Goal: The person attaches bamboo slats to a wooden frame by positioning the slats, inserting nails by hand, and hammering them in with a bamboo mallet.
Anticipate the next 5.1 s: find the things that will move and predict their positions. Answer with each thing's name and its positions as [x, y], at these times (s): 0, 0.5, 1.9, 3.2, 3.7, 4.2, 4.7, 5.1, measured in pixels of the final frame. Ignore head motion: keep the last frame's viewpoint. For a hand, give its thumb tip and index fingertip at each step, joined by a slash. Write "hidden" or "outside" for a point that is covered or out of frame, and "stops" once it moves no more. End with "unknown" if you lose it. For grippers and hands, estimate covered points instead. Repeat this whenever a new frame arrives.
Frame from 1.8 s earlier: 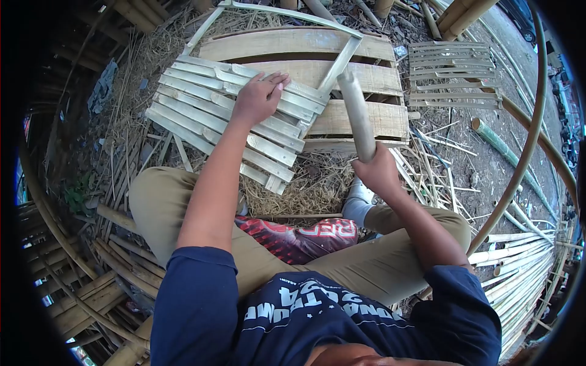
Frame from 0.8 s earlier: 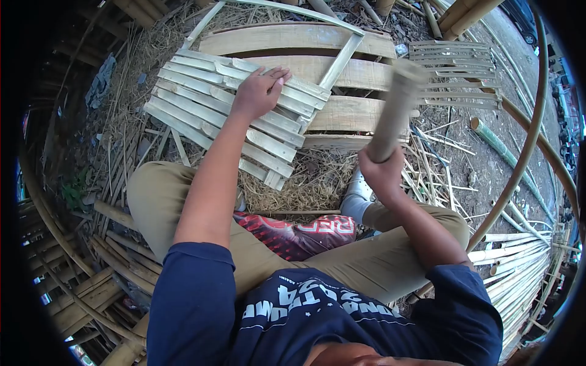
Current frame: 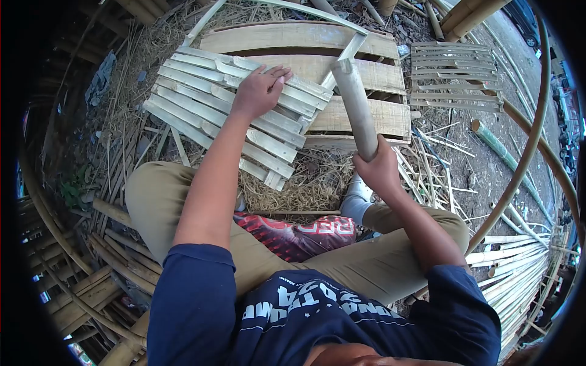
bamboo mallet: [356, 109] [357, 110] [356, 115] [347, 118] [345, 120] [372, 101] [350, 117] [351, 119]
right hand: [356, 156]/[368, 145] [360, 156]/[375, 146] [359, 158]/[373, 150] [361, 162]/[373, 151] [357, 164]/[369, 152] [363, 147]/[378, 138] [363, 161]/[376, 147] [353, 161]/[362, 145]

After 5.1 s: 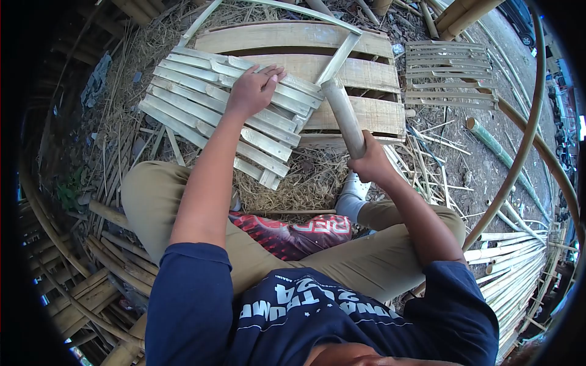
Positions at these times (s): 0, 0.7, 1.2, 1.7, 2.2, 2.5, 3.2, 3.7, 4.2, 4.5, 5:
bamboo mallet: [345, 117] [342, 106] [349, 93] [343, 111] [388, 96] [343, 112] [339, 116] [339, 112] [345, 109] [342, 111] [377, 88]
right hand: [348, 159]/[357, 143] [347, 143]/[355, 140] [351, 129]/[365, 117] [346, 144]/[362, 134] [348, 134]/[366, 127] [349, 145]/[365, 136] [344, 151]/[360, 144] [344, 150]/[357, 144] [346, 148]/[362, 142] [344, 152]/[361, 139] [356, 129]/[374, 123]

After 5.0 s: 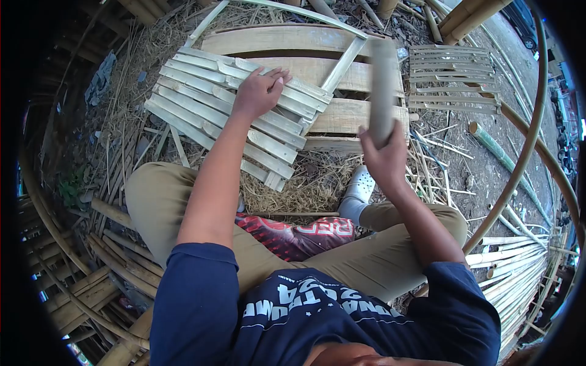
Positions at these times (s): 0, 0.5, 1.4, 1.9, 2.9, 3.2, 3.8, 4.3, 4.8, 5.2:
bamboo mallet: [383, 92] [339, 118] [346, 112] [346, 115] [344, 80] [294, 65] [220, 101] [223, 98] [251, 79] [308, 37]
pale bamboo slat: [179, 147] [179, 147] [179, 147] [179, 147] [179, 147] [179, 147] [179, 147] [166, 133] [113, 125] outside
left hand: [281, 79]/[289, 76] [281, 79]/[289, 78] [280, 79]/[288, 78] [280, 79]/[288, 79] [281, 81]/[288, 75] [216, 79]/[222, 66] [149, 142]/[152, 139] [185, 166]/[178, 166] [125, 166]/[124, 163] [120, 69]/[115, 42]
right hand: [362, 133]/[379, 127] [348, 158]/[363, 143] [354, 153]/[367, 143] [359, 152]/[373, 140] [355, 127]/[370, 111] [309, 109]/[328, 97] [240, 131]/[257, 115] [239, 127]/[257, 109] [273, 118]/[288, 101] [299, 78]/[302, 64]

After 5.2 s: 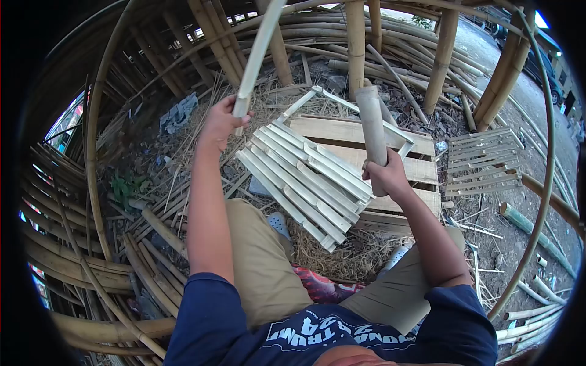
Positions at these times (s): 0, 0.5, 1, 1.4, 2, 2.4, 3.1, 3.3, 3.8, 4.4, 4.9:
bamboo mallet: [374, 137] [424, 135] [411, 132] [402, 136] [395, 139] [381, 150] [384, 155] [388, 154] [400, 150] [400, 161] [398, 162]
pale bamboo slat: [257, 55] [394, 99] [398, 122] [386, 135] [381, 136] [337, 131] [323, 144] [325, 145] [335, 146] stops
left hand: [247, 121]/[243, 98] [354, 166]/[358, 142] [367, 190]/[374, 159] [365, 194]/[371, 163] [358, 200]/[365, 177] [353, 174]/[350, 166] [358, 171]/[353, 170] [360, 172]/[358, 173] [346, 159]/[329, 152] [350, 180]/[354, 162] [349, 175]/[352, 158]
right hand: [366, 165]/[368, 155] [398, 143]/[399, 138] [389, 142]/[388, 140] [382, 148]/[380, 145] [376, 152]/[377, 150] [367, 164]/[371, 168] [365, 167]/[369, 168] [370, 168]/[374, 168] [385, 169]/[391, 168] [389, 180]/[397, 178] [385, 180]/[395, 179]

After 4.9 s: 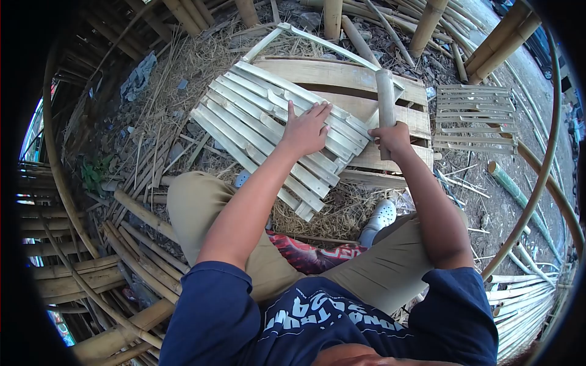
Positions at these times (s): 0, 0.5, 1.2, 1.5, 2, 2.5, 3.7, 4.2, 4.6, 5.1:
bamboo mallet: [386, 112] [391, 104] [422, 95] [412, 106] [397, 110] [391, 111] [391, 99] [489, 167] [466, 237] [455, 230]
pale bamboo slat: [305, 95] [305, 92] [315, 82] [321, 80] [312, 88] [308, 91] [309, 90] [315, 94] stops
small black plastic bag: hidden hidden hidden hidden hidden hidden hidden hidden [391, 274] [417, 265]
left hand: [325, 127]/[328, 106] [318, 121]/[329, 96] [333, 89]/[345, 81] [330, 90]/[346, 84] [328, 98]/[340, 93] [320, 104]/[332, 95] [344, 99]/[340, 89] [497, 193]/[487, 172] [468, 250]/[461, 243] [453, 249]/[451, 238]
right hand: [370, 133]/[382, 131] [369, 123]/[379, 120] [395, 102]/[402, 105] [386, 115]/[390, 116] [375, 119]/[380, 122] [369, 125]/[379, 126] [377, 120]/[384, 114] [505, 210]/[509, 189] [401, 270]/[408, 275] [432, 257]/[428, 263]

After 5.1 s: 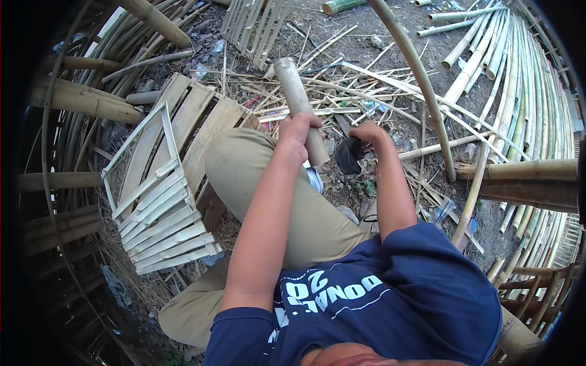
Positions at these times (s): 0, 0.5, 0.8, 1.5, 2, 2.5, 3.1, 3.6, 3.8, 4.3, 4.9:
bamboo mallet: [300, 110] [305, 116] [295, 115] [299, 116] [308, 120] [315, 124] [322, 129] [318, 128] [319, 126] [315, 127] [131, 159]
small black plastic bag: [349, 155] [329, 109] [325, 115] [333, 125] [344, 133] [348, 145] [355, 148] [353, 159] [355, 158] [354, 159] hidden
left hand: [320, 123]/[313, 116] [320, 129]/[318, 123] [314, 126]/[311, 121] [316, 125]/[312, 121] [322, 136]/[319, 130] [329, 140]/[325, 133] [331, 147]/[326, 136] [329, 145]/[323, 134] [330, 143]/[326, 136] [326, 143]/[321, 134] [176, 202]/[165, 136]
right hand: [349, 133]/[356, 140] [321, 95]/[323, 101] [317, 113]/[321, 104] [345, 126]/[344, 118] [329, 142]/[326, 136] [324, 139]/[325, 144] [335, 146]/[338, 146] [349, 149]/[347, 152] [350, 149]/[347, 152] [350, 158]/[351, 161] [179, 106]/[192, 110]

